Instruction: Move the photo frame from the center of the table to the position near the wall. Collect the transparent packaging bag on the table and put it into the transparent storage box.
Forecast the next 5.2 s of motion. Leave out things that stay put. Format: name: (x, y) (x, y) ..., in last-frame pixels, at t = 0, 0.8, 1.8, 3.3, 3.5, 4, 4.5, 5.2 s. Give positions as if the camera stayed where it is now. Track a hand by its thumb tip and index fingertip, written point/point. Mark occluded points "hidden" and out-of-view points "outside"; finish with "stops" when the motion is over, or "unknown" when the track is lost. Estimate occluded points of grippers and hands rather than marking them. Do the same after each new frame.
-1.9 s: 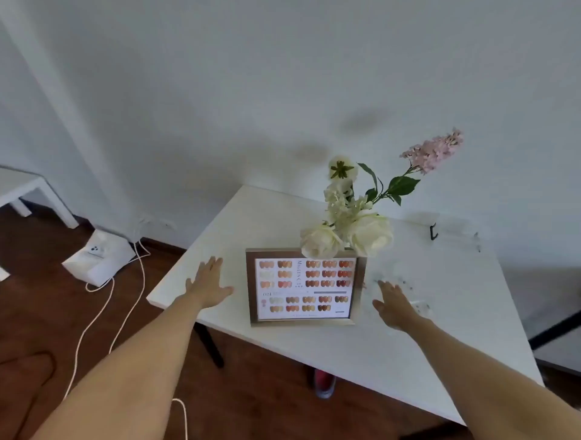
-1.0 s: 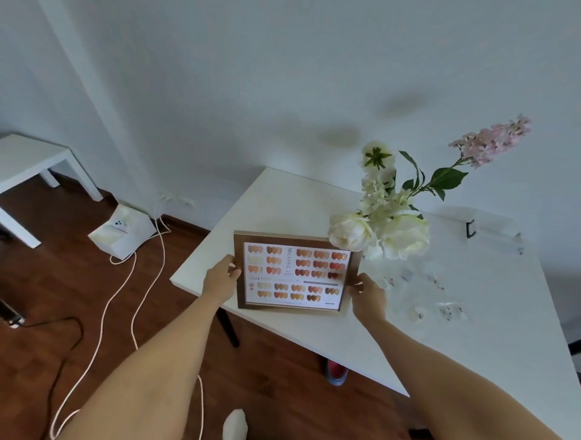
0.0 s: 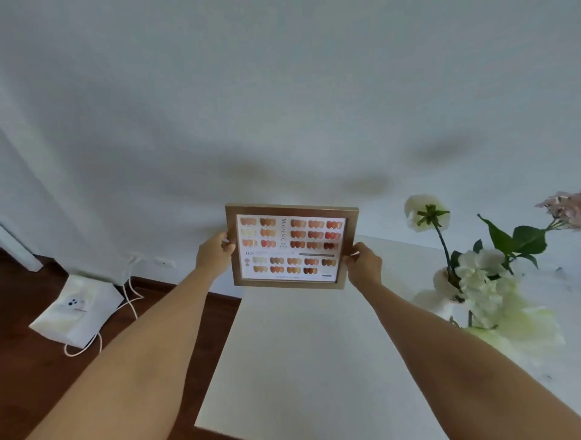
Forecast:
wooden photo frame with nail color chart: (290, 248) (308, 217) (313, 209) (305, 203) stops
shiny clear bag with dark charms: (511, 395) (511, 395) (511, 395) (511, 395) (511, 395) (511, 395) (517, 388) (550, 273)
clear bag with red and dark charms: (543, 383) (543, 383) (543, 383) (543, 383) (543, 383) (543, 383) (539, 380) (567, 301)
left hand: (232, 244)/(231, 239) (265, 207)/(263, 206) (270, 203)/(264, 197) (423, 399)/(415, 372) (504, 420)/(494, 393) (537, 420)/(511, 377) (528, 403)/(511, 374) (544, 271)/(542, 269)
right hand: (351, 256)/(348, 253) (351, 223)/(352, 222) (351, 216)/(358, 216) (522, 433)/(531, 423) outside outside (558, 406)/(547, 363) outside

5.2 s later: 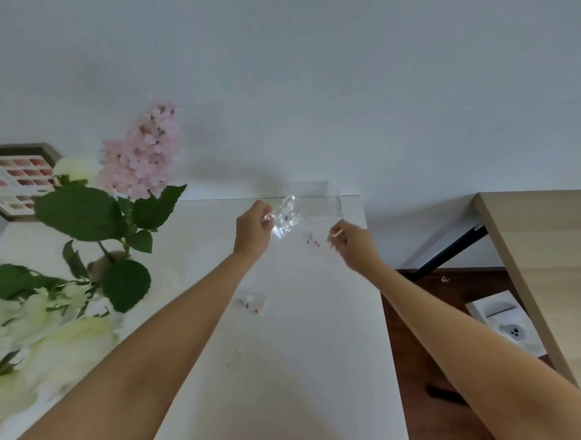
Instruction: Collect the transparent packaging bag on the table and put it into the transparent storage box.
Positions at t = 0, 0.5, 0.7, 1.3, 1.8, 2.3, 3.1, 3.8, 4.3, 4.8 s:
shiny clear bag with dark charms: (285, 218) (305, 212) hidden hidden hidden hidden hidden hidden hidden hidden
clear bag with red and dark charms: (317, 241) (318, 204) (310, 213) (310, 213) (310, 213) (310, 213) hidden hidden hidden hidden
clear bag with orange pieces: hidden hidden hidden hidden (193, 361) (238, 294) (301, 217) stops
clear bag with multicolored charms: (251, 304) (251, 304) (251, 304) (251, 304) (249, 317) (284, 266) (314, 209) hidden hidden hidden
clear bag with red beads: (189, 332) (189, 332) (189, 332) (189, 332) (189, 332) (189, 332) hidden hidden (196, 349) (179, 370)
clear bag with white pieces: (240, 289) (240, 289) (240, 289) (240, 289) (240, 289) hidden hidden (251, 296) (258, 311) (230, 315)
left hand: (267, 219)/(268, 216) (288, 196)/(293, 186) (270, 210)/(271, 198) (193, 361)/(173, 341) (188, 373)/(184, 369) (234, 320)/(222, 327) (280, 226)/(275, 214) (194, 340)/(191, 329) (190, 356)/(186, 346) (178, 363)/(177, 367)
right hand: (338, 238)/(333, 236) (344, 190)/(333, 185) (326, 203)/(325, 188) (248, 310)/(260, 289) (254, 326)/(262, 322) (301, 272)/(298, 273) (322, 213)/(322, 205) (252, 300)/(247, 286) (256, 317)/(260, 307) (218, 329)/(215, 298)

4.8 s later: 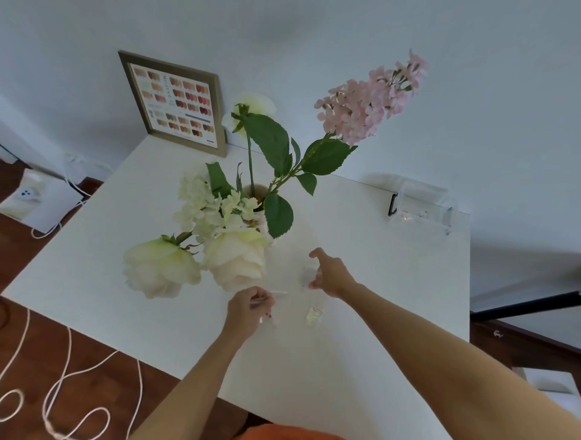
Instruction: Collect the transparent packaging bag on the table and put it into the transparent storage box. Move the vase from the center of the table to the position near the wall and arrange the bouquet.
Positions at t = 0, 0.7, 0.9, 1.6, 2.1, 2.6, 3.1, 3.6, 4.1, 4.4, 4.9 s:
white ceramic vase: (258, 205) (258, 205) (258, 205) (258, 205) (258, 205) (258, 205) (258, 205) (258, 205) (258, 205) (260, 215) (275, 208)
bouquet of white and pink flowers: (254, 186) (254, 186) (254, 186) (254, 186) (254, 186) (254, 186) (254, 186) (254, 186) (254, 186) (250, 184) (273, 151)
clear bag with red beads: (268, 308) (320, 324) (328, 311) (432, 194) hidden hidden hidden hidden hidden hidden hidden
clear bag with white pieces: (315, 279) (350, 271) (385, 255) (403, 239) (403, 239) (396, 228) (412, 209) stops
clear bag with gray pieces: (309, 276) (351, 268) (389, 251) (441, 204) hidden hidden hidden hidden hidden hidden hidden
clear bag with pale yellow pieces: (313, 317) (318, 311) (327, 307) (427, 201) (423, 208) (423, 208) hidden hidden hidden hidden hidden
left hand: (271, 302)/(270, 304) (318, 314)/(315, 304) (323, 308)/(324, 305) (437, 179)/(430, 183) (391, 216)/(382, 214) (401, 229)/(399, 230) (417, 212)/(401, 188) (385, 227)/(368, 206) (271, 256)/(255, 249) (268, 256)/(260, 250) (266, 224)/(263, 207)
right hand: (308, 287)/(310, 259) (348, 270)/(356, 274) (386, 258)/(396, 260) (439, 207)/(447, 202) (446, 217)/(459, 207) (445, 216)/(460, 206) (446, 215)/(461, 205) (433, 212)/(451, 201) (322, 241)/(319, 227) (284, 240)/(279, 225) (290, 228)/(290, 211)

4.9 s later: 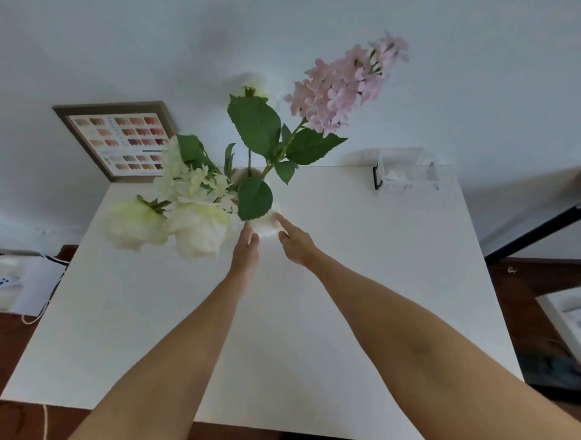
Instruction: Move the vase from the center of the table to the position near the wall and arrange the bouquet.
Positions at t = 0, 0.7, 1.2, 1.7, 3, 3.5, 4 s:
white ceramic vase: (261, 216) (277, 182) (284, 174) (278, 173) stops
bouquet of white and pink flowers: (241, 159) (256, 133) (272, 121) (262, 110) (252, 96) (253, 94) (245, 99)
left hand: (257, 235)/(249, 219) (268, 195)/(261, 188) (272, 183)/(267, 177) (155, 153)/(166, 155) (210, 89)/(224, 91) (209, 102)/(233, 105) (186, 115)/(204, 123)
right hand: (283, 231)/(277, 214) (290, 202)/(290, 183) (296, 189)/(299, 172) (348, 127)/(355, 107) (275, 105)/(283, 110) (280, 106)/(281, 99) (303, 109)/(302, 88)

